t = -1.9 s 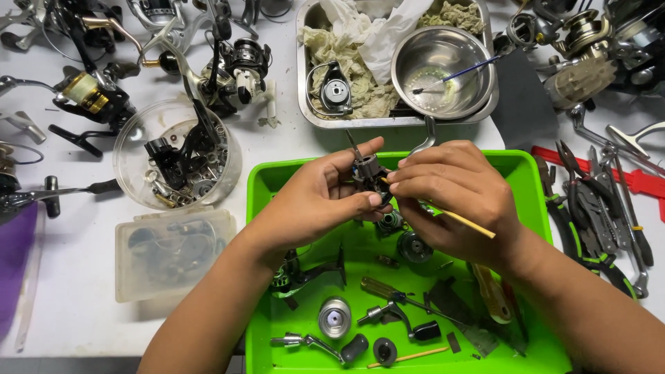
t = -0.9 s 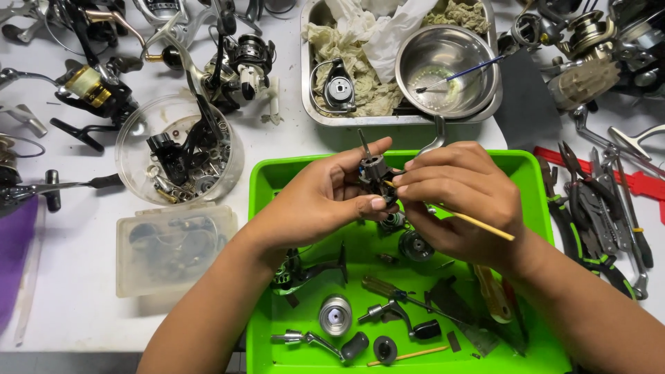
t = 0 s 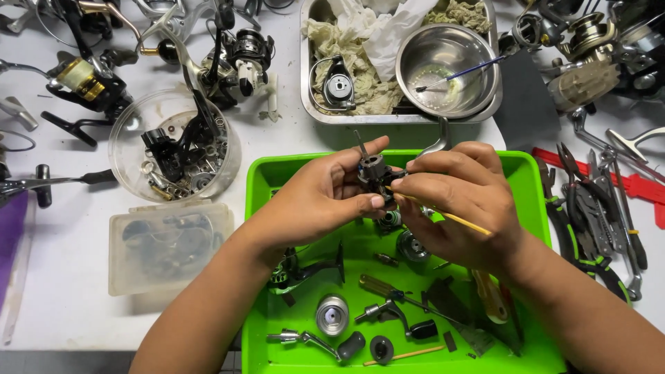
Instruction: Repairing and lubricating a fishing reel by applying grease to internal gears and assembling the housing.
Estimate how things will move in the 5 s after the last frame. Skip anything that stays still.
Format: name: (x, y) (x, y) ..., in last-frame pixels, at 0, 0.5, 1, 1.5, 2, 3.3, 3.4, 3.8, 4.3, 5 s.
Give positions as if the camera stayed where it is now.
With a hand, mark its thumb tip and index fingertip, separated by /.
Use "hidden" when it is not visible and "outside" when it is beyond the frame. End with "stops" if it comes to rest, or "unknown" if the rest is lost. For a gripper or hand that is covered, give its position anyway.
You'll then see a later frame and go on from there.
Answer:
black fishing reel body: (379, 179) (378, 177) (380, 176) (378, 177) (379, 176) (377, 174) (374, 165) (359, 134) (365, 142) (365, 149)
wooden swab stick: (439, 211) (445, 202) (453, 201) (449, 206) (452, 200) (444, 197) (475, 200) (434, 227) (394, 253) (394, 253)
pink-handled paintbrush: hidden hidden hidden hidden hidden hidden hidden (508, 270) (508, 270) (528, 274)
left hand: (383, 203)/(388, 138) (382, 201)/(388, 137) (382, 202)/(389, 139) (383, 199)/(394, 150) (383, 201)/(399, 156) (381, 194)/(395, 151) (374, 188)/(381, 139) (357, 159)/(359, 107) (364, 168)/(365, 112) (364, 172)/(369, 123)
right hand: (402, 193)/(398, 186) (402, 188)/(401, 185) (400, 190)/(409, 194) (396, 190)/(402, 196) (395, 190)/(404, 193) (394, 191)/(400, 195) (415, 187)/(425, 194) (373, 273)/(352, 266) (523, 275)/(504, 271) (522, 257)/(516, 254)

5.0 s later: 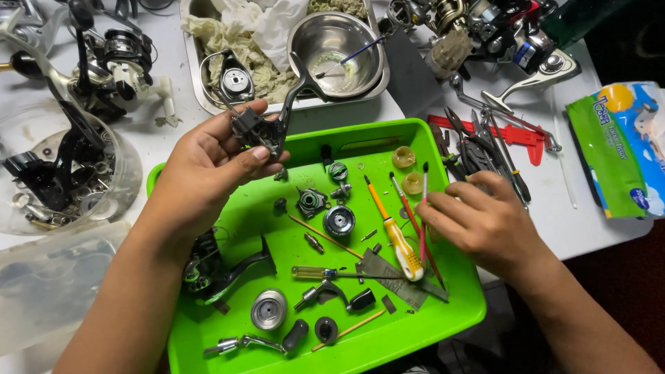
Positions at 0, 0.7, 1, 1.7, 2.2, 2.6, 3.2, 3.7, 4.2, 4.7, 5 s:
black fishing reel body: (264, 132) (272, 141) (273, 143) (280, 149) (289, 156) (294, 162) (294, 159) (293, 159) (293, 162) stops
pink-handled paintbrush: (424, 216) (463, 182) (457, 179) (493, 153) (474, 144) (335, 144) (309, 166) (303, 172) (313, 174) (296, 188) (296, 176)
left hand: (265, 154)/(265, 107) (274, 161)/(275, 115) (274, 163)/(277, 118) (280, 170)/(287, 124) (286, 175)/(293, 123) (288, 182)/(298, 130) (290, 183)/(299, 129) (290, 184)/(299, 129) (291, 186)/(300, 128) stops
right hand: (428, 209)/(422, 207) (442, 186)/(441, 182) (435, 184)/(437, 179) (475, 164)/(472, 152) (456, 156)/(454, 142) (335, 156)/(333, 151) (317, 165)/(314, 170) (313, 168)/(307, 176) (320, 174)/(315, 183) (312, 179)/(308, 192) (312, 175)/(309, 184)

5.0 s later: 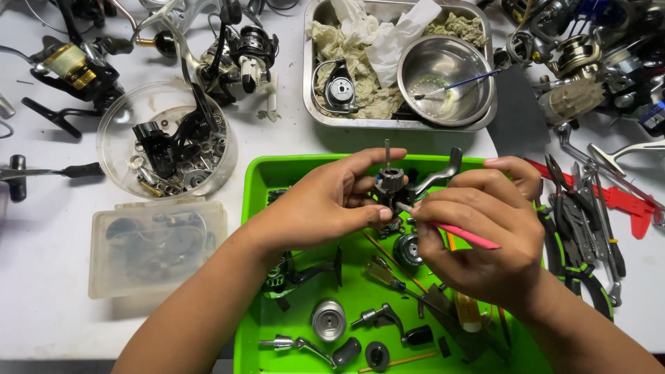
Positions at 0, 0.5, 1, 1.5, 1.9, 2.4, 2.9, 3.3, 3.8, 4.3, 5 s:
pink-handled paintbrush: (447, 226) (452, 218) (448, 223) (581, 205) (601, 203) (548, 223) (550, 219) (558, 217) (554, 218) (582, 216) (525, 183)
right hand: (424, 211)/(418, 219) (426, 206)/(421, 214) (423, 208)/(418, 216) (531, 197)/(533, 191) (573, 203)/(566, 203) (531, 225)/(533, 222) (530, 222)/(533, 221) (539, 221)/(540, 215) (535, 221)/(536, 217) (555, 216)/(557, 211) (476, 193)/(474, 176)

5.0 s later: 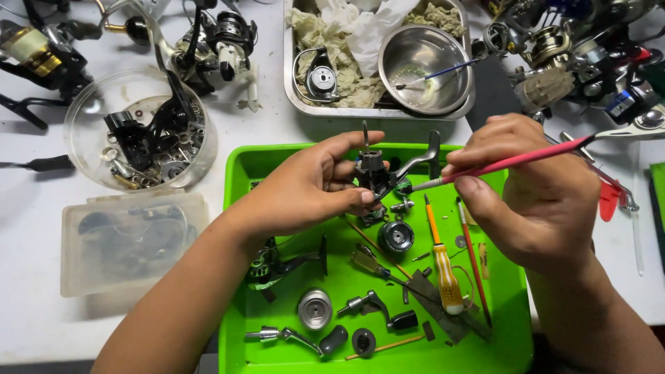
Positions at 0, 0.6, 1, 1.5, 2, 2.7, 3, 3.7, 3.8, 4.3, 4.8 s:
pink-handled paintbrush: (499, 165) (430, 156) (409, 192) (412, 191) (426, 183) (432, 189) (434, 192) (431, 188) (434, 186) (416, 209) (615, 196)
left hand: (372, 197)/(386, 138) (373, 196)/(386, 138) (371, 197)/(385, 137) (372, 196)/(384, 137) (371, 197)/(385, 139) (371, 197)/(385, 137) (370, 194)/(382, 133) (369, 197)/(378, 130) (369, 197)/(378, 130) (366, 192)/(374, 126) (366, 192)/(372, 126)
right hand: (453, 177)/(450, 161) (408, 166)/(402, 155) (396, 181)/(384, 180) (394, 175)/(389, 178) (397, 176)/(397, 174) (398, 184)/(396, 183) (401, 184)/(395, 185) (401, 183)/(393, 185) (404, 180)/(398, 179) (393, 190)/(385, 194) (608, 199)/(606, 200)

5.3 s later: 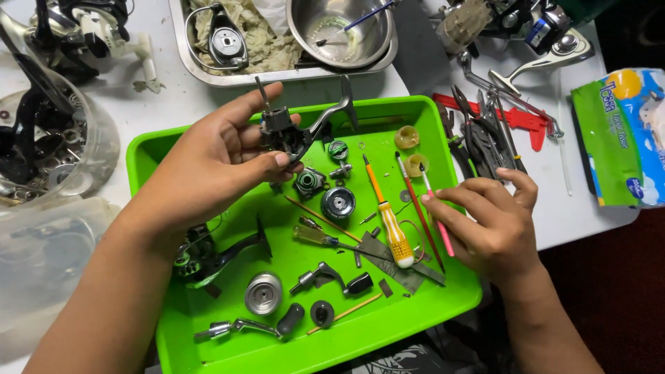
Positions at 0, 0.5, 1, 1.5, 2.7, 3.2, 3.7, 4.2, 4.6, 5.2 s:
black fishing reel body: (289, 135) (293, 138) (272, 112) (314, 129) (322, 149) (321, 149) (315, 135) (319, 140) (300, 147) (296, 141)
pink-handled paintbrush: (436, 210) (412, 224) stops
left hand: (286, 157)/(281, 84) (285, 159)/(282, 87) (267, 142)/(227, 38) (261, 143)/(216, 26) (275, 142)/(237, 48) (275, 141)/(253, 60) (179, 83)/outside (313, 176)/(227, 48) (304, 174)/(236, 49) (291, 163)/(230, 52)
right hand: (436, 206)/(426, 202) (419, 216)/(410, 207) (320, 82)/outside (330, 45)/(310, 3) (318, 71)/(296, 51) (319, 66)/(297, 48) (330, 48)/(307, 26) (366, 71)/(359, 34) (341, 87)/(332, 51) (346, 83)/(338, 54)

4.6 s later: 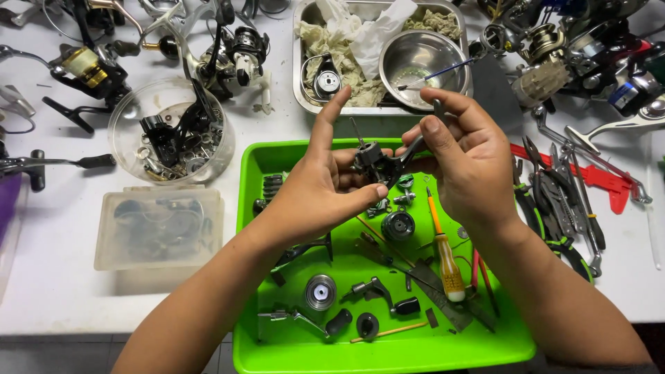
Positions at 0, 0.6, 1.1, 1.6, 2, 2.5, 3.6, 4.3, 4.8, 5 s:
black fishing reel body: (383, 166) (381, 161) (375, 160) (370, 158) (340, 121) (285, 112) (300, 119) (324, 130) (333, 147) (335, 147)
small silver drive gear: (404, 198) (404, 198) (404, 198) (404, 198) (404, 198) (404, 198) (406, 196) (426, 178) (355, 155) (345, 158)
left hand: (385, 187)/(349, 87) (375, 178)/(344, 89) (377, 182)/(350, 94) (369, 176)/(346, 93) (339, 142)/(297, 40) (286, 132)/(240, 54) (299, 139)/(261, 69) (321, 150)/(293, 80) (330, 165)/(312, 93) (334, 167)/(318, 98)
right hand: (427, 123)/(423, 94) (432, 120)/(427, 98) (425, 125)/(424, 101) (433, 131)/(427, 99) (520, 94)/(546, 49) (419, 164)/(409, 146) (413, 206)/(405, 185) (428, 192)/(428, 172) (357, 168)/(353, 144) (345, 168)/(345, 146)

